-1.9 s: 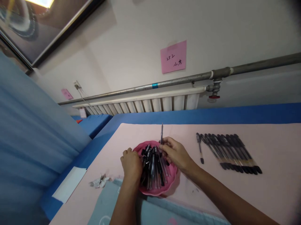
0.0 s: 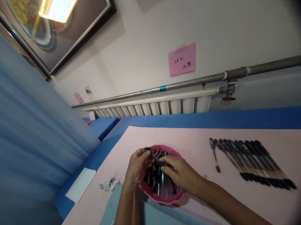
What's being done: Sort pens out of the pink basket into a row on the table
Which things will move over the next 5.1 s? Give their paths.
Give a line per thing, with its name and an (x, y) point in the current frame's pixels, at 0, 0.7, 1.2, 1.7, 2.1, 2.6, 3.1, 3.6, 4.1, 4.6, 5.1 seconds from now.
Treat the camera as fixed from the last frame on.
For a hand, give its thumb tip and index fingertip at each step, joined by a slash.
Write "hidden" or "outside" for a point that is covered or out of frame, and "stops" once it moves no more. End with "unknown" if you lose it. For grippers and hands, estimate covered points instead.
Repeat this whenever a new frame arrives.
clear pen with black grip: (158, 160) (159, 157) (164, 147) (163, 148) (161, 148) (161, 149) (161, 150) (158, 162) (158, 162) (157, 162) (155, 159)
left hand: (152, 150)/(150, 152) (155, 151)/(155, 152) (148, 163)/(152, 160) (146, 170)/(153, 170) (145, 169)/(152, 168) (149, 172)/(155, 172) (150, 157)/(149, 157) (142, 149)/(141, 148) (146, 151)/(142, 148) (145, 150)/(141, 148) (144, 149)/(140, 147)
right hand: (163, 166)/(158, 168) (163, 163)/(159, 163) (165, 154)/(162, 152) (165, 155)/(161, 154) (165, 157)/(161, 156) (165, 157)/(161, 156) (164, 157)/(160, 156) (164, 167)/(158, 167) (165, 168)/(160, 169) (163, 167)/(158, 167) (160, 165)/(155, 163)

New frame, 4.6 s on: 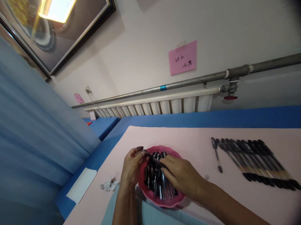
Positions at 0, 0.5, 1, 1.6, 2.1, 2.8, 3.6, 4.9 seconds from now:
clear pen with black grip: (158, 162) (156, 160) (157, 159) (157, 160) (156, 159) (157, 161) (164, 147) (161, 148)
left hand: (146, 151)/(142, 148) (145, 150)/(141, 147) (143, 150)/(139, 147) (143, 149)/(140, 147) (143, 149)/(140, 147) (145, 149)/(140, 147) (153, 156)/(153, 154) (140, 146)/(140, 147)
right hand: (164, 167)/(159, 167) (161, 165)/(156, 163) (163, 165)/(160, 164) (162, 165)/(161, 166) (162, 164)/(163, 168) (163, 166)/(164, 170) (167, 154)/(165, 156) (169, 153)/(162, 148)

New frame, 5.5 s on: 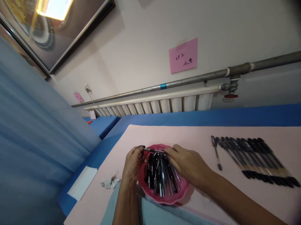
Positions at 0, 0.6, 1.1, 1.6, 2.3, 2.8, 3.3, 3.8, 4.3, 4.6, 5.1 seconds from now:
clear pen with black grip: (157, 151) (161, 149) hidden hidden (224, 159) stops
clear pen with black grip: hidden hidden hidden hidden hidden hidden hidden hidden (169, 156) (164, 157) (157, 157)
left hand: (144, 146)/(143, 148) (151, 148)/(151, 149) (154, 150)/(154, 150) (154, 151)/(155, 152) (161, 168)/(160, 169) (156, 160)/(154, 163) (153, 161)/(154, 162) (160, 164)/(159, 162) (159, 162)/(161, 165) (143, 147)/(142, 150) (136, 145)/(134, 147)
right hand: (170, 156)/(167, 155) (174, 156)/(172, 157) (218, 164)/(208, 165) (207, 152)/(208, 155) (174, 157)/(171, 161) (174, 168)/(170, 166) (173, 168)/(168, 166) (174, 164)/(169, 165) (173, 158)/(169, 158) (169, 161)/(161, 159) (168, 163)/(162, 165)

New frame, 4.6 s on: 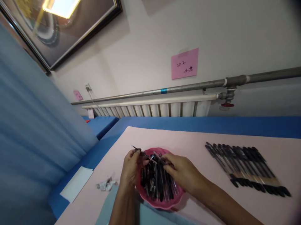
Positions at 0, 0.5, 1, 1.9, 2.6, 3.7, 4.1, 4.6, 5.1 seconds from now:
clear pen with black grip: (162, 161) (155, 160) (155, 161) (156, 160) (156, 157) (163, 155) (162, 156) (161, 159) (161, 159)
left hand: (141, 150)/(140, 152) (134, 147)/(133, 149) (134, 146)/(133, 148) (135, 146)/(134, 148) (152, 151)/(153, 153) (147, 161)/(151, 156) (148, 162)/(150, 157) (144, 157)/(144, 158) (146, 163)/(147, 160)
right hand: (167, 165)/(159, 162) (166, 166)/(159, 168) (167, 167)/(158, 167) (170, 166)/(162, 167) (166, 165)/(160, 164) (164, 159)/(162, 158) (164, 160)/(162, 159) (164, 163)/(161, 162) (164, 163)/(160, 162)

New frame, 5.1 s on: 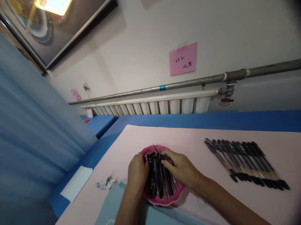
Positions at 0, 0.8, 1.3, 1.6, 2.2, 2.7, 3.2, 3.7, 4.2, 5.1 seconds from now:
clear pen with black grip: (160, 156) (160, 156) (155, 157) (155, 158) (155, 158) (157, 160) (160, 160) (164, 151) (163, 152) (169, 148)
left hand: (146, 161)/(146, 158) (152, 163)/(153, 161) (144, 148)/(142, 146) (145, 148)/(142, 146) (148, 149)/(146, 149) (153, 153)/(151, 153) (158, 156)/(156, 155) (144, 156)/(145, 154) (149, 174)/(155, 172) (154, 155)/(151, 154)
right hand: (163, 161)/(160, 160) (163, 160)/(159, 159) (162, 164)/(157, 165) (162, 165)/(157, 166) (162, 165)/(158, 166) (161, 165)/(158, 165) (161, 165)/(158, 165) (164, 154)/(161, 151) (163, 155)/(160, 152) (166, 149)/(167, 149)

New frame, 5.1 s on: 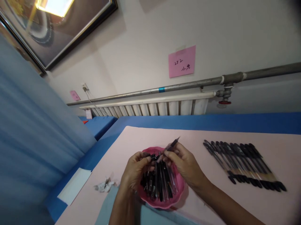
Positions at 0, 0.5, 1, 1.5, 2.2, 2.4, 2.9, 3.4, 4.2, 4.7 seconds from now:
clear pen with black grip: (168, 149) (171, 147) (170, 148) (170, 149) (169, 148) (169, 148) (170, 148) (170, 147) (178, 143) (199, 163)
left hand: (153, 157)/(150, 156) (155, 156)/(153, 154) (156, 156)/(154, 155) (156, 155)/(153, 155) (157, 156)/(154, 156) (157, 156)/(154, 156) (158, 156)/(155, 157) (159, 158)/(157, 158) (141, 188)/(148, 184) (153, 188)/(151, 188)
right hand: (165, 150)/(166, 151) (168, 147)/(169, 146) (166, 148)/(168, 148) (165, 149)/(163, 148) (164, 149)/(164, 151) (164, 149)/(163, 150) (164, 149)/(164, 152) (164, 148)/(168, 154) (170, 143)/(171, 149) (196, 173)/(198, 183)

